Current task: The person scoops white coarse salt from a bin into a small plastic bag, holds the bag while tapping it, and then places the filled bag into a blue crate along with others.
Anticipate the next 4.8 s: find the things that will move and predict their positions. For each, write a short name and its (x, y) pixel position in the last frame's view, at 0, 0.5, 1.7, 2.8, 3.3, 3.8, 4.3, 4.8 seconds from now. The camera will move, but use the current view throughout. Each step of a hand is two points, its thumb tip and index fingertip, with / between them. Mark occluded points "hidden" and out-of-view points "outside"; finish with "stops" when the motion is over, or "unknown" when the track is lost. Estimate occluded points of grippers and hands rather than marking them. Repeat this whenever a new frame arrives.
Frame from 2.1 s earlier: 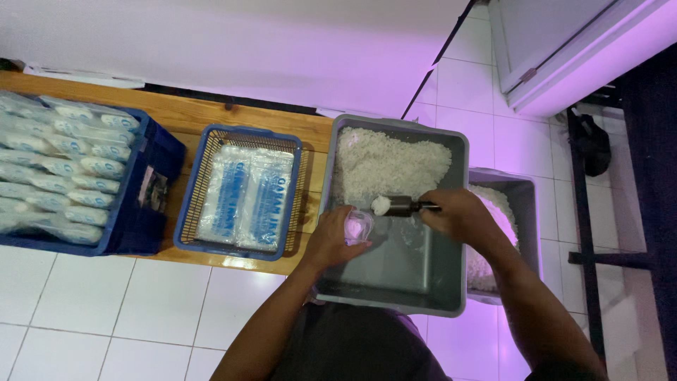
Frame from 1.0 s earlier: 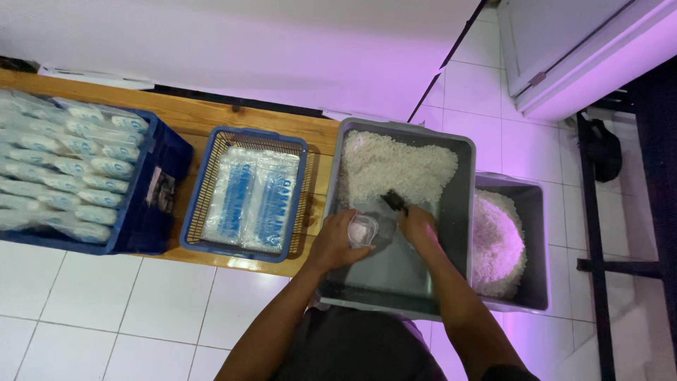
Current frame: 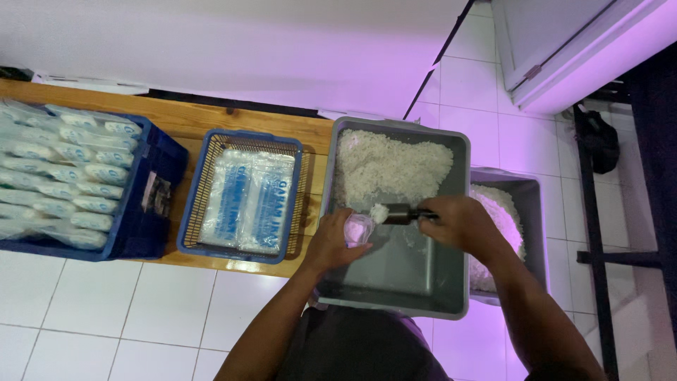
small black scoop: (402, 214) (382, 223) (409, 188) (380, 207) (399, 192) (409, 188) (390, 223) (372, 228)
right hand: (418, 229)/(426, 222) (400, 232)/(413, 230) (414, 207)/(419, 208) (407, 220)/(417, 214) (401, 206)/(407, 212) (416, 201)/(419, 200) (406, 230)/(415, 230) (398, 233)/(400, 224)

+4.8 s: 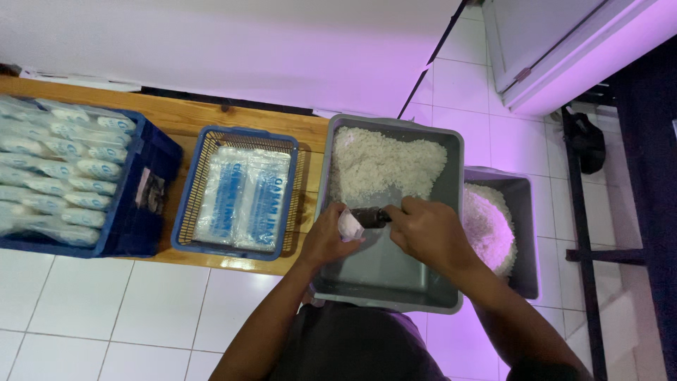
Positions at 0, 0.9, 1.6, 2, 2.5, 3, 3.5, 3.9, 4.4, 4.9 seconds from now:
small black scoop: (371, 218) (423, 232) (448, 248) stops
blue-printed plastic bag of salt: (350, 225) (350, 225) (357, 230) (384, 217) (375, 237) (370, 216) (363, 217) (379, 224) (382, 228) (381, 240)
left hand: (364, 248)/(347, 214) (364, 248)/(344, 211) (366, 245)/(354, 217) (404, 252)/(372, 199) (388, 255)/(385, 242) (375, 215)/(369, 215) (365, 220)/(363, 212) (389, 243)/(385, 233) (393, 271)/(393, 247) (397, 279)/(391, 243)
right hand: (394, 228)/(395, 219) (421, 265)/(415, 249) (370, 273)/(375, 244) (363, 257)/(370, 240) (371, 294)/(368, 264) (407, 262)/(386, 246) (377, 277)/(374, 253) (375, 276)/(376, 260) (381, 278)/(374, 258) (378, 272)/(373, 262)

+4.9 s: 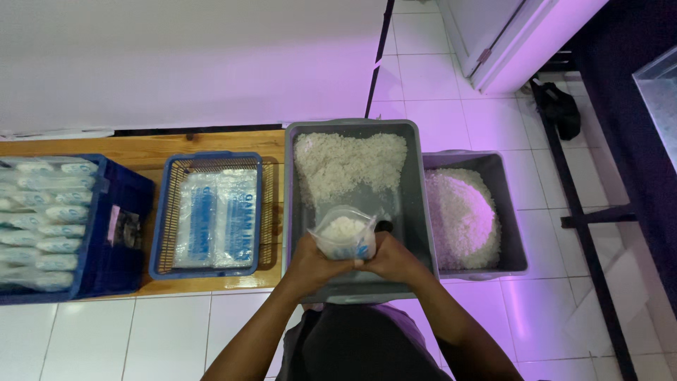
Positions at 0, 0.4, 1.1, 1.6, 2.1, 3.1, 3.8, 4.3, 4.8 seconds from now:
blue-printed plastic bag of salt: (345, 235) (355, 240) (353, 238) (356, 247) (341, 237) (335, 247) (336, 246) (343, 233) (345, 241)
left hand: (362, 270)/(354, 235) (358, 263)/(357, 243) (357, 262)/(358, 246) (359, 269)/(359, 250) (346, 257)/(341, 237) (353, 259)/(351, 241) (354, 257)/(351, 242) (350, 253)/(343, 234) (353, 258)/(348, 236)
right hand: (348, 267)/(342, 257) (351, 279)/(347, 221) (344, 261)/(340, 238) (364, 240)/(357, 232) (377, 209)/(366, 196) (335, 238)/(337, 240) (334, 235)/(335, 235) (384, 200)/(389, 201) (365, 230)/(370, 229)

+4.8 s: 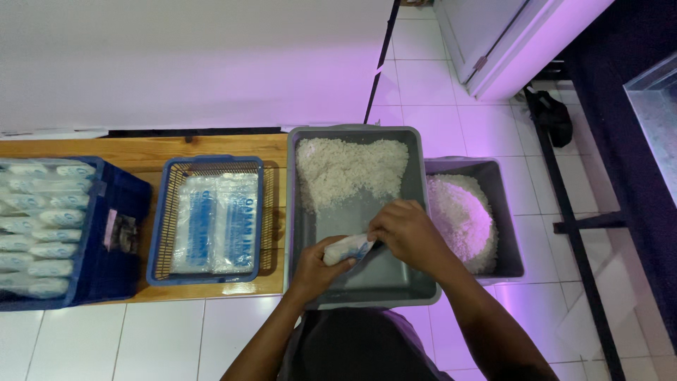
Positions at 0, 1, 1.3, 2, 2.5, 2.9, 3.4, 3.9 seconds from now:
blue-printed plastic bag of salt: (348, 250) (347, 256) (345, 256) (336, 258) (334, 259) (332, 261) (330, 264) (336, 260)
left hand: (356, 267)/(350, 245) (356, 271)/(351, 249) (356, 272)/(353, 249) (354, 271)/(351, 250) (354, 271)/(350, 251) (354, 269)/(351, 259) (355, 269)/(349, 263) (354, 269)/(349, 256)
right hand: (369, 240)/(374, 238) (358, 243)/(364, 247) (359, 244)/(361, 250) (346, 246)/(346, 247) (346, 247)/(345, 253) (336, 249)/(336, 251) (329, 247)/(327, 255) (339, 254)/(339, 247)

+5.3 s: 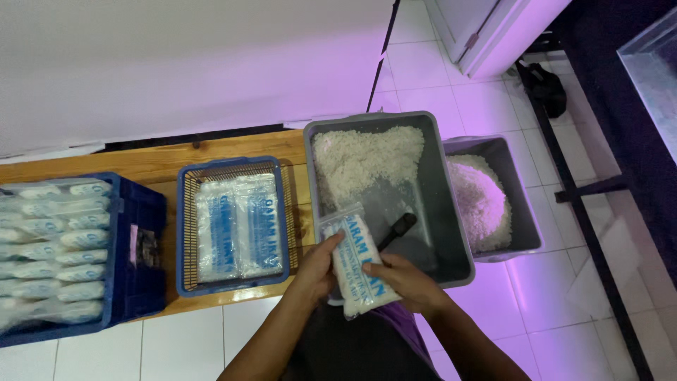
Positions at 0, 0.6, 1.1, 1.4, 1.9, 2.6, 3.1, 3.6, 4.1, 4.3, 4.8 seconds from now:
blue-printed plastic bag of salt: (358, 261) (352, 253) (306, 247) (246, 262) (209, 286) (172, 260) (64, 279) (21, 293) outside outside outside
left hand: (348, 235)/(352, 241) (330, 231)/(351, 232) (306, 247)/(307, 235) (245, 263)/(247, 251) (210, 277)/(224, 273) (190, 287)/(205, 271) (85, 315)/(103, 298) (6, 346)/(46, 310) outside/(19, 310) outside/(4, 315) outside
right hand: (360, 272)/(357, 275) (363, 259)/(356, 265) (337, 257)/(323, 265) (303, 242)/(302, 222) (220, 254)/(212, 267) (202, 226)/(181, 238) (72, 277)/(75, 272) (61, 271)/(68, 267) (41, 257)/(45, 256) (39, 246)/(38, 250) outside

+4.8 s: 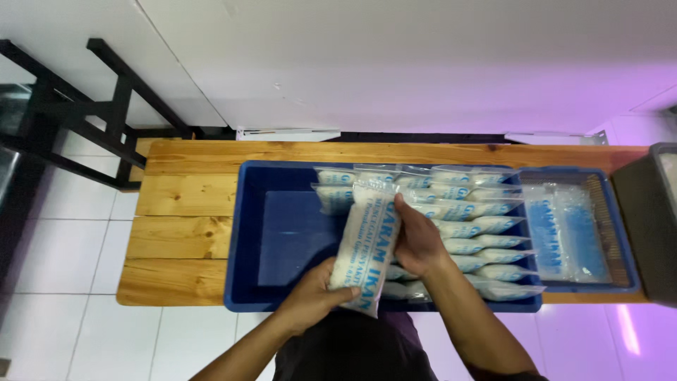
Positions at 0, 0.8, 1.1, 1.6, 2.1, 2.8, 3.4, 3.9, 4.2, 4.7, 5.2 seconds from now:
blue-printed plastic bag of salt: (367, 248) (333, 211) (335, 215) (336, 211) stops
left hand: (359, 297)/(359, 270) (341, 229)/(325, 214) (346, 232)/(330, 216) (350, 228)/(330, 200) (334, 244)/(321, 243) (404, 241)/(417, 226) (452, 250)/(461, 227) (495, 246)/(478, 208) (473, 248)/(508, 229) (581, 263)/(552, 207) (586, 254)/(579, 228)
right hand: (399, 203)/(383, 208) (339, 201)/(337, 197) (338, 202)/(336, 201) (342, 204)/(342, 200) (400, 198)/(380, 188) (394, 289)/(391, 232) (508, 299)/(487, 244) (513, 273)/(486, 250) (514, 300)/(499, 243) (600, 323)/(546, 274) (560, 255)/(556, 237)

